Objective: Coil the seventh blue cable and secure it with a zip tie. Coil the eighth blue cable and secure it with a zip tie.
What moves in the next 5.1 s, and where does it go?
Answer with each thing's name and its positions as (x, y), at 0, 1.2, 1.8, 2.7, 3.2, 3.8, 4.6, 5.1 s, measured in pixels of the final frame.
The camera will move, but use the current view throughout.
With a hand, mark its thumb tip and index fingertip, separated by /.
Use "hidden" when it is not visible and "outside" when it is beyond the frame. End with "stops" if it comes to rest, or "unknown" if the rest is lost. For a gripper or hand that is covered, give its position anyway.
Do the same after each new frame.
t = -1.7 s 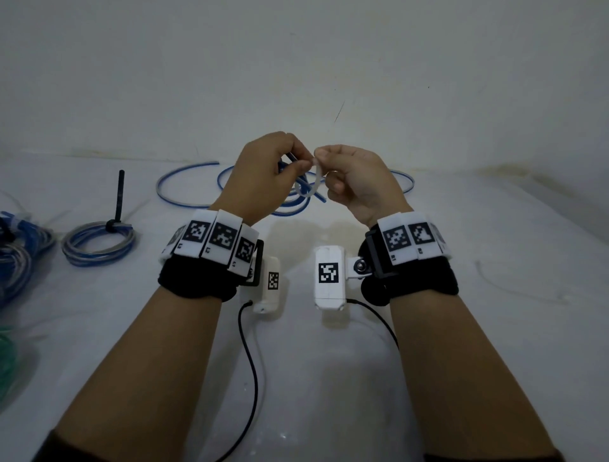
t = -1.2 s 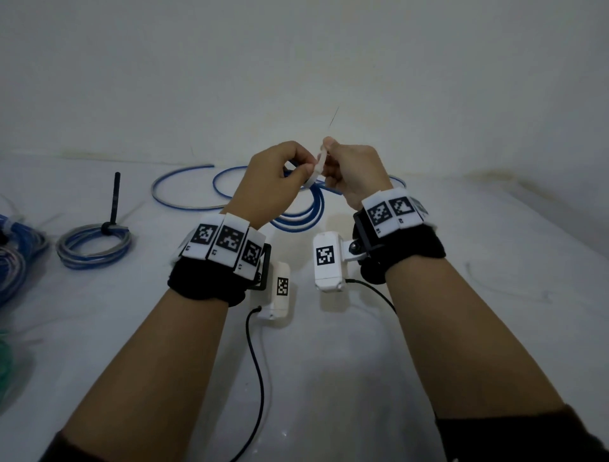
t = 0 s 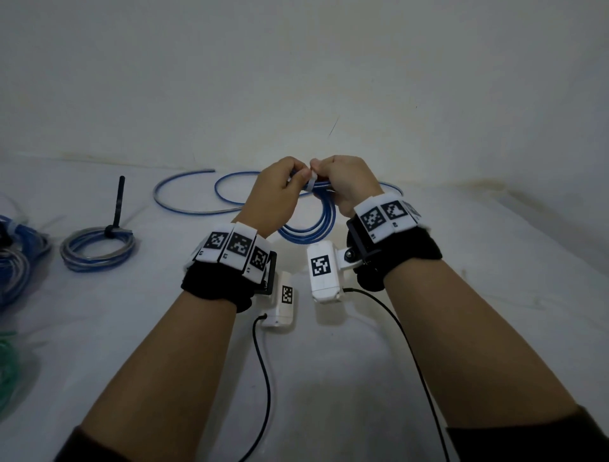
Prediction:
blue cable (seventh): (309, 215) (192, 179) (110, 186) (99, 230) (94, 251) stops
white zip tie: (311, 181) hidden (114, 150) (112, 206) (112, 232) stops
blue cable (eighth): (202, 212) (202, 212) (202, 212) (202, 212) (202, 212) (308, 203) (377, 226) (336, 171)
left hand: (304, 167)/(309, 174) (168, 102)/(207, 134) (83, 151)/(86, 145) (199, 135)/(199, 152) (351, 199)/(342, 203) (356, 212)/(358, 224) (310, 122)/(333, 124) (295, 132)/(310, 126)
right hand: (309, 166)/(310, 171) (176, 138)/(204, 139) (121, 159)/(126, 149) (231, 219)/(239, 223) (398, 257)/(392, 254) (378, 217)/(374, 207) (383, 173)/(380, 169) (348, 175)/(336, 177)

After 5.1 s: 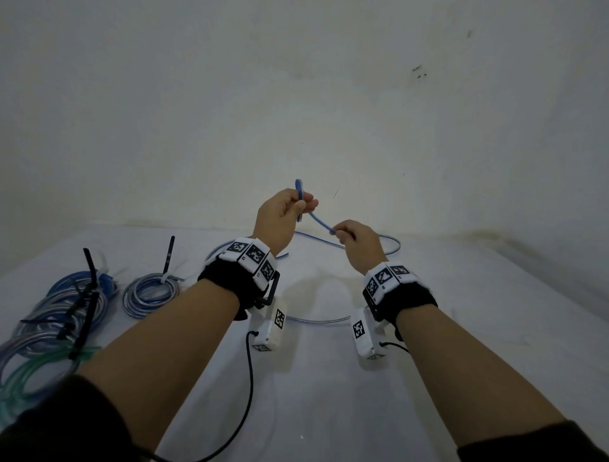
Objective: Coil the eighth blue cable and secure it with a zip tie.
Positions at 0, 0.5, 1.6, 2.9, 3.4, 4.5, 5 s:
blue cable (eighth): (328, 229) (296, 237) (303, 201) (274, 209) (249, 214) (238, 233) (231, 228)
left hand: (299, 203)/(308, 199) (282, 226)/(287, 235) (263, 186)/(268, 203) (248, 182)/(251, 199) (203, 183)/(214, 185) (248, 218)/(255, 239) (229, 198)/(238, 217)
right hand: (341, 231)/(332, 233) (306, 239)/(304, 232) (339, 223)/(331, 216) (309, 221)/(301, 231) (283, 247)/(285, 236) (263, 219)/(264, 220) (266, 217)/(268, 225)

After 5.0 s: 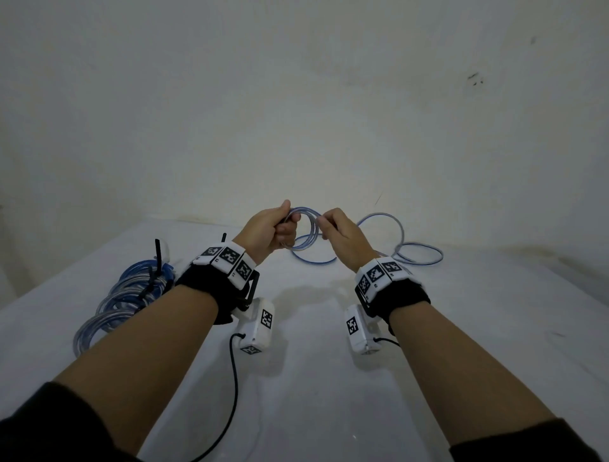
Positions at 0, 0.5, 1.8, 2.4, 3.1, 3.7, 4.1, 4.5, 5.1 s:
blue cable (eighth): (308, 229) (272, 193) (271, 226) (275, 255) (265, 215) (265, 205) (276, 221) (269, 237) (253, 245)
left hand: (288, 200)/(297, 219) (241, 174)/(254, 179) (279, 224)/(276, 246) (276, 218)/(281, 247) (236, 186)/(245, 199) (251, 190)/(260, 199) (269, 211)/(270, 215) (265, 218)/(268, 233) (240, 220)/(251, 233)
right hand: (319, 219)/(320, 227) (324, 240)/(320, 235) (323, 235)/(309, 233) (290, 222)/(292, 227) (305, 229)/(296, 231) (298, 249)/(285, 248) (278, 230)/(272, 242) (274, 220)/(290, 206) (270, 219)/(257, 233)

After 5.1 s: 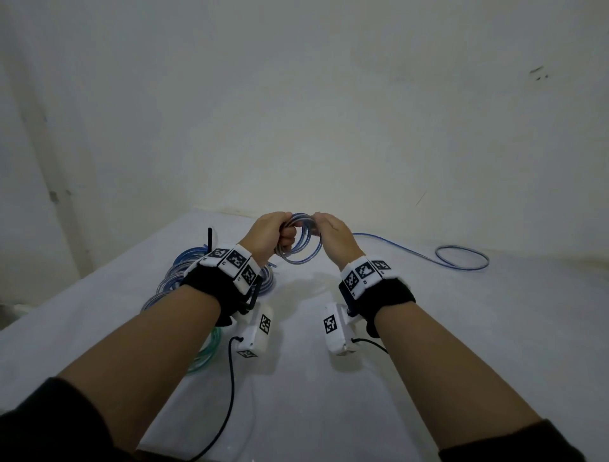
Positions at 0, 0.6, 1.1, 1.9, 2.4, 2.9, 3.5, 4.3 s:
blue cable (eighth): (299, 238) (284, 259) (284, 247) (294, 256) (350, 261) (518, 291) outside (505, 268)
left hand: (288, 214)/(299, 226) (277, 233)/(286, 247) (276, 212)/(276, 220) (288, 224)/(282, 234) (348, 234)/(348, 248) (511, 257)/(518, 277) (605, 280)/outside (500, 237)/(507, 257)
right hand: (317, 214)/(303, 227) (295, 233)/(283, 248) (298, 219)/(284, 235) (304, 229)/(297, 239) (354, 230)/(357, 236) (524, 260)/(527, 268) outside (586, 273)/(574, 264)

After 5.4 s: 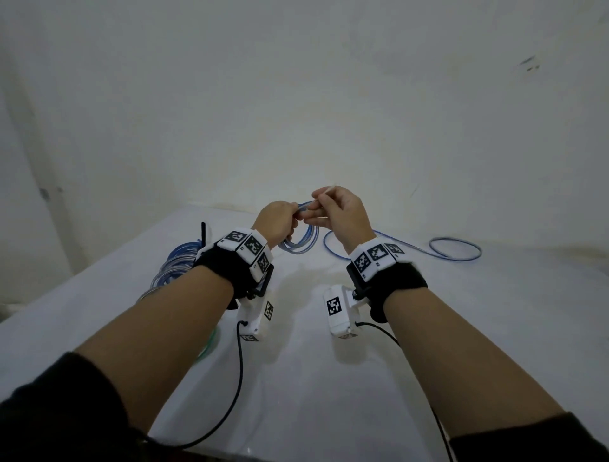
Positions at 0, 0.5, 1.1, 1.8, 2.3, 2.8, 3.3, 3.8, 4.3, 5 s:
blue cable (eighth): (299, 230) (295, 243) (274, 240) (276, 248) (277, 249) (277, 250) (272, 253) (276, 259) (274, 263) (274, 265)
white zip tie: (319, 195) (311, 200) (289, 218) (287, 224) (279, 221) (282, 223) (282, 226) (289, 234) (290, 241) (290, 243)
left hand: (293, 203)/(299, 219) (297, 216)/(305, 229) (274, 218)/(282, 212) (271, 219)/(276, 218) (274, 218)/(271, 219) (274, 219)/(274, 219) (274, 224)/(275, 223) (283, 229)/(282, 230) (280, 233)/(281, 236) (282, 234)/(282, 237)
right hand: (323, 196)/(315, 198) (315, 192)/(306, 196) (297, 204)/(289, 210) (292, 210)/(289, 210) (283, 220)/(280, 219) (288, 221)/(284, 221) (288, 222)/(284, 222) (286, 229)/(282, 230) (280, 225)/(283, 237) (285, 223)/(290, 231)

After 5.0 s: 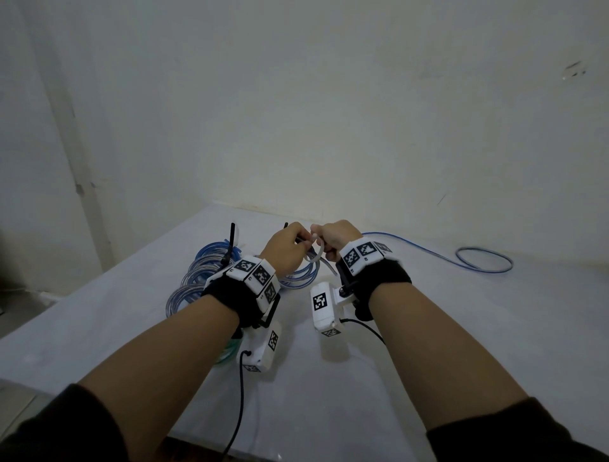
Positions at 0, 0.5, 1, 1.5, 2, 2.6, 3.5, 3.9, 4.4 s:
blue cable (eighth): (301, 269) (306, 269) (298, 270) (299, 264) (299, 267) (306, 262) (302, 253) (299, 262) (300, 261)
white zip tie: (318, 248) (319, 238) (299, 239) (305, 234) (301, 235) (304, 231) (308, 225) (312, 236) (311, 238)
left hand: (310, 238)/(310, 241) (309, 238)/(317, 239) (291, 234)/(296, 237) (296, 228)/(300, 233) (292, 226)/(293, 232) (319, 229)/(309, 230) (303, 215)/(296, 217) (311, 228)/(300, 224) (308, 228)/(307, 232)
right hand: (313, 227)/(319, 235) (321, 218)/(321, 231) (292, 227)/(298, 242) (307, 215)/(303, 227) (299, 229)/(305, 243) (311, 229)/(308, 233) (311, 218)/(307, 233) (314, 239)/(310, 248) (311, 241)/(304, 255)

